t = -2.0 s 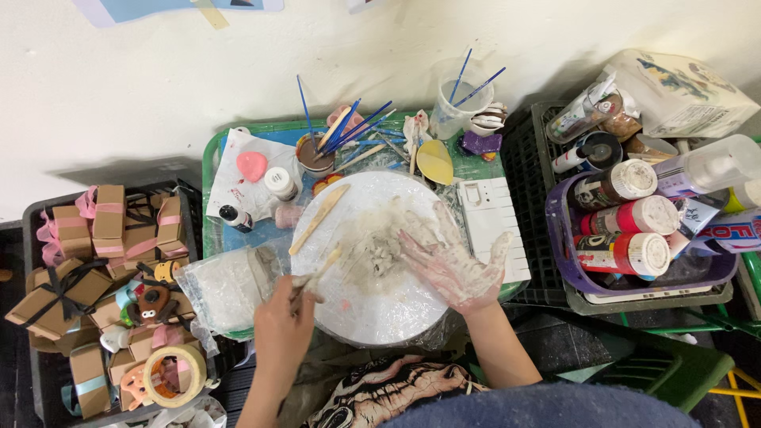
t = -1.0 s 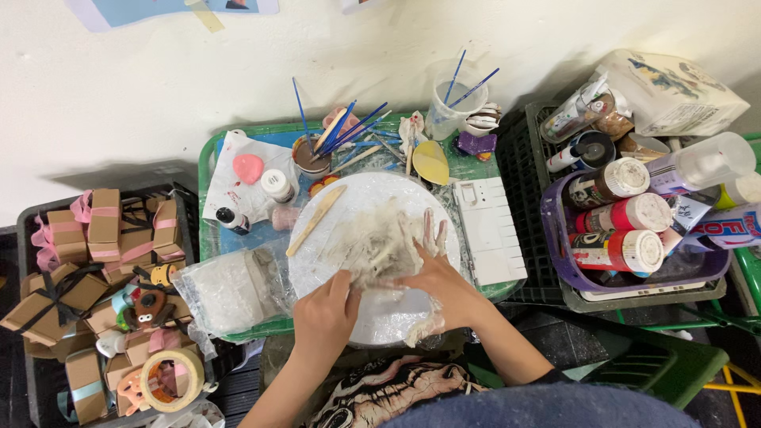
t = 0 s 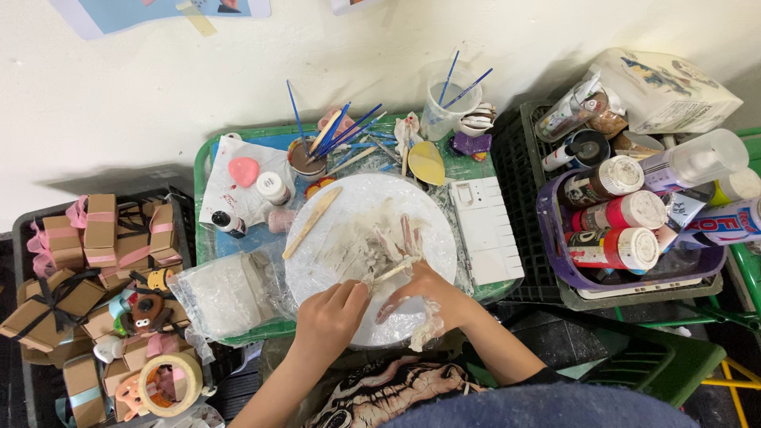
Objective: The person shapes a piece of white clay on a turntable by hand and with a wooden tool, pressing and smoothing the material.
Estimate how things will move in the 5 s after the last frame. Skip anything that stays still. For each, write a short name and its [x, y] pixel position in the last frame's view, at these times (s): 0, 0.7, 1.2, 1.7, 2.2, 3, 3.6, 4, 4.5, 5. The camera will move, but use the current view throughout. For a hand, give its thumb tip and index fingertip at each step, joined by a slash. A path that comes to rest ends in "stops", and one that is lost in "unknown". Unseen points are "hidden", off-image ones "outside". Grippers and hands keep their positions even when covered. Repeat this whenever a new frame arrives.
clay-smeared wooden modeling tool: [383, 277] [373, 278] [339, 259] [361, 266] [341, 272] [330, 280] [354, 303] [334, 303] [316, 299] [314, 291]
left hand: [364, 294]/[357, 295] [353, 301]/[346, 302] [324, 277]/[316, 282] [338, 295]/[341, 285] [334, 286]/[325, 280] [318, 289]/[309, 289] [343, 308]/[337, 302] [320, 306]/[312, 305] [307, 315]/[299, 304] [300, 300]/[295, 289]
right hand: [408, 340]/[384, 316] [387, 340]/[376, 304] [390, 332]/[389, 293] [401, 307]/[393, 270] [441, 279]/[409, 234] [506, 254]/[452, 211] [514, 237]/[447, 209] [484, 235]/[423, 218] stops

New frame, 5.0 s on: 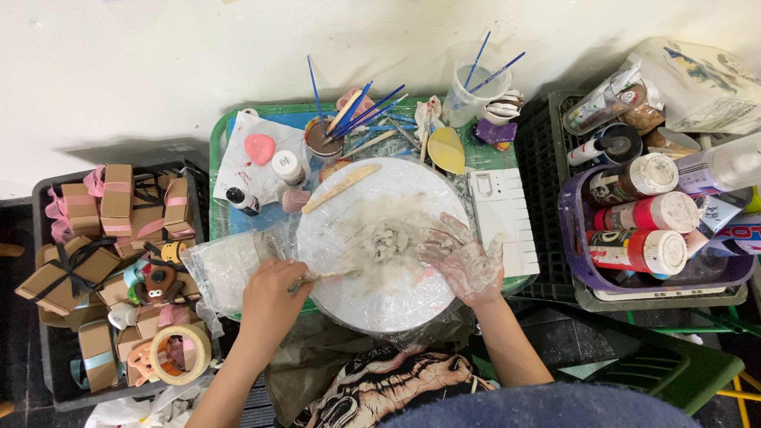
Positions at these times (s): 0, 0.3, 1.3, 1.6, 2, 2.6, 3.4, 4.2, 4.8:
clay-smeared wooden modeling tool: [323, 277] [327, 277] [409, 270] [416, 270] [388, 253] [379, 262] [396, 255] [403, 246] [350, 235]
left hand: [309, 285]/[305, 274] [304, 288]/[306, 283] [390, 296]/[387, 284] [389, 290]/[394, 278] [368, 268]/[368, 263] [369, 278]/[368, 268] [372, 269]/[373, 264] [374, 258]/[373, 255] [343, 248]/[337, 241]
right hand: [503, 236]/[441, 216] [501, 236]/[441, 218] [518, 228]/[442, 197] [500, 228]/[424, 211] [507, 233]/[426, 218] [492, 225]/[432, 206] [464, 231]/[415, 220] [465, 231]/[419, 217] [490, 229]/[435, 207]

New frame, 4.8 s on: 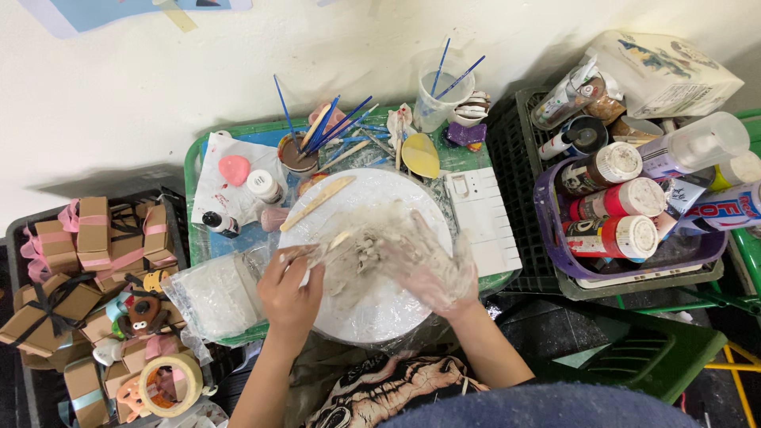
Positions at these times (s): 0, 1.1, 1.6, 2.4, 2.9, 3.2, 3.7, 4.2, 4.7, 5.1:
clay-smeared wooden modeling tool: [326, 248] [378, 265] [380, 276] [362, 266] [332, 251] [378, 271] [356, 247] [376, 270] [343, 246] [346, 263]
left hand: [320, 262]/[313, 257] [353, 280]/[347, 275] [357, 292]/[353, 284] [343, 287]/[337, 281] [325, 262]/[319, 258] [353, 282]/[347, 277] [346, 262]/[343, 260] [356, 287]/[353, 280] [332, 256]/[330, 251] [335, 286]/[331, 274]
right hand: [465, 229]/[410, 212] [398, 331]/[382, 313] [407, 323]/[382, 308] [390, 320]/[375, 288] [389, 322]/[375, 292] [410, 331]/[375, 314] [397, 324]/[371, 303] [397, 313]/[373, 300] [398, 315]/[371, 302] [456, 251]/[424, 249]

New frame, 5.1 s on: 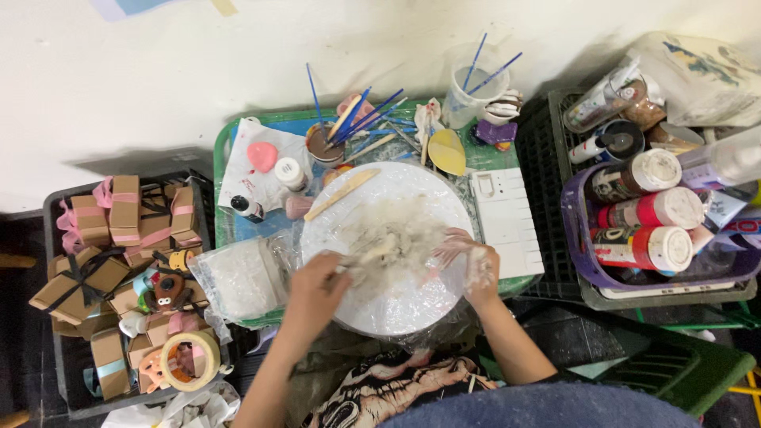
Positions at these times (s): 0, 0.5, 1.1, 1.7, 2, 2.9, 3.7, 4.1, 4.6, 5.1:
clay-smeared wooden modeling tool: [363, 257] [369, 270] [370, 281] [419, 269] [425, 273] [432, 275] [408, 267] [384, 247] [371, 270] [410, 268]
left hand: [351, 279]/[348, 267] [351, 285]/[349, 278] [370, 289]/[364, 274] [402, 285]/[403, 282] [412, 290]/[407, 291] [416, 295]/[411, 290] [394, 286]/[387, 283] [377, 269]/[371, 264] [357, 287]/[350, 278] [395, 281]/[387, 280]
right hand: [473, 252]/[441, 248] [462, 252]/[445, 242] [514, 218]/[443, 192] [496, 221]/[422, 202] [498, 230]/[425, 200] [495, 228]/[417, 196] [442, 252]/[396, 228] [495, 243]/[411, 208] [478, 222]/[422, 213] [473, 236]/[418, 232]

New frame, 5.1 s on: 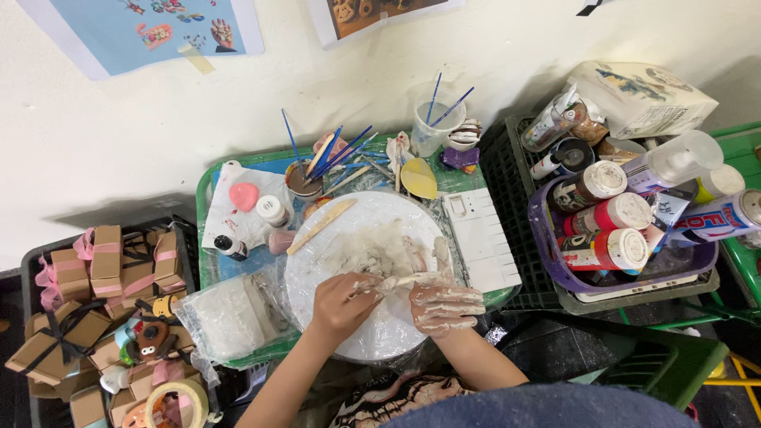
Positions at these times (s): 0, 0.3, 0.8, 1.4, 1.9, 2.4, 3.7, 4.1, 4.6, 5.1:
clay-smeared wooden modeling tool: [394, 282] [391, 273] [347, 265] [351, 280] [352, 286] [329, 289] [354, 278] [331, 294] [342, 288] [315, 293]
left hand: [380, 296]/[372, 294] [364, 294]/[367, 290] [343, 275]/[335, 280] [344, 287]/[343, 293] [344, 291]/[335, 280] [322, 296]/[318, 287] [333, 299]/[339, 290] [306, 315]/[314, 307] [335, 299]/[331, 296] [306, 311]/[300, 302]
right hand: [451, 248]/[399, 247] [453, 249]/[400, 250] [450, 252]/[402, 258] [465, 259]/[388, 256] [493, 246]/[420, 236] [473, 246]/[416, 240] [404, 275]/[404, 245] [410, 274]/[403, 243] [406, 268]/[404, 243] [419, 260]/[424, 228]

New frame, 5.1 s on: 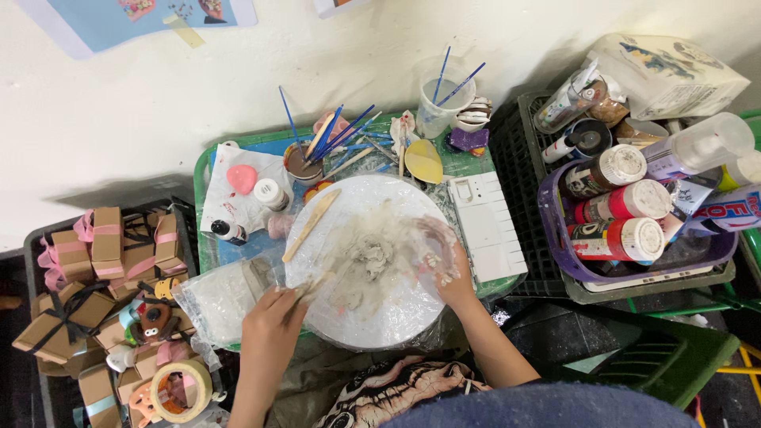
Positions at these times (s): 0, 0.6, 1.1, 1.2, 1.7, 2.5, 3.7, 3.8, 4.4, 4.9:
clay-smeared wooden modeling tool: [313, 287] [385, 285] [339, 278] [332, 284] [344, 273] [326, 280] [354, 276] [345, 279] [387, 280] [389, 278]
left hand: [303, 305]/[297, 296] [361, 326]/[366, 307] [333, 300]/[325, 295] [328, 304]/[316, 293] [334, 290]/[331, 287] [307, 301]/[303, 291] [339, 303]/[340, 295] [333, 305]/[330, 301] [368, 314]/[373, 298] [369, 315]/[372, 295]
right hand: [420, 252]/[426, 218] [399, 257]/[420, 227] [398, 258]/[441, 205] [400, 261]/[442, 199] [411, 254]/[434, 209] [412, 250]/[422, 216] [402, 255]/[438, 266] [402, 256]/[437, 271] [409, 266]/[438, 281] [413, 265]/[438, 272]

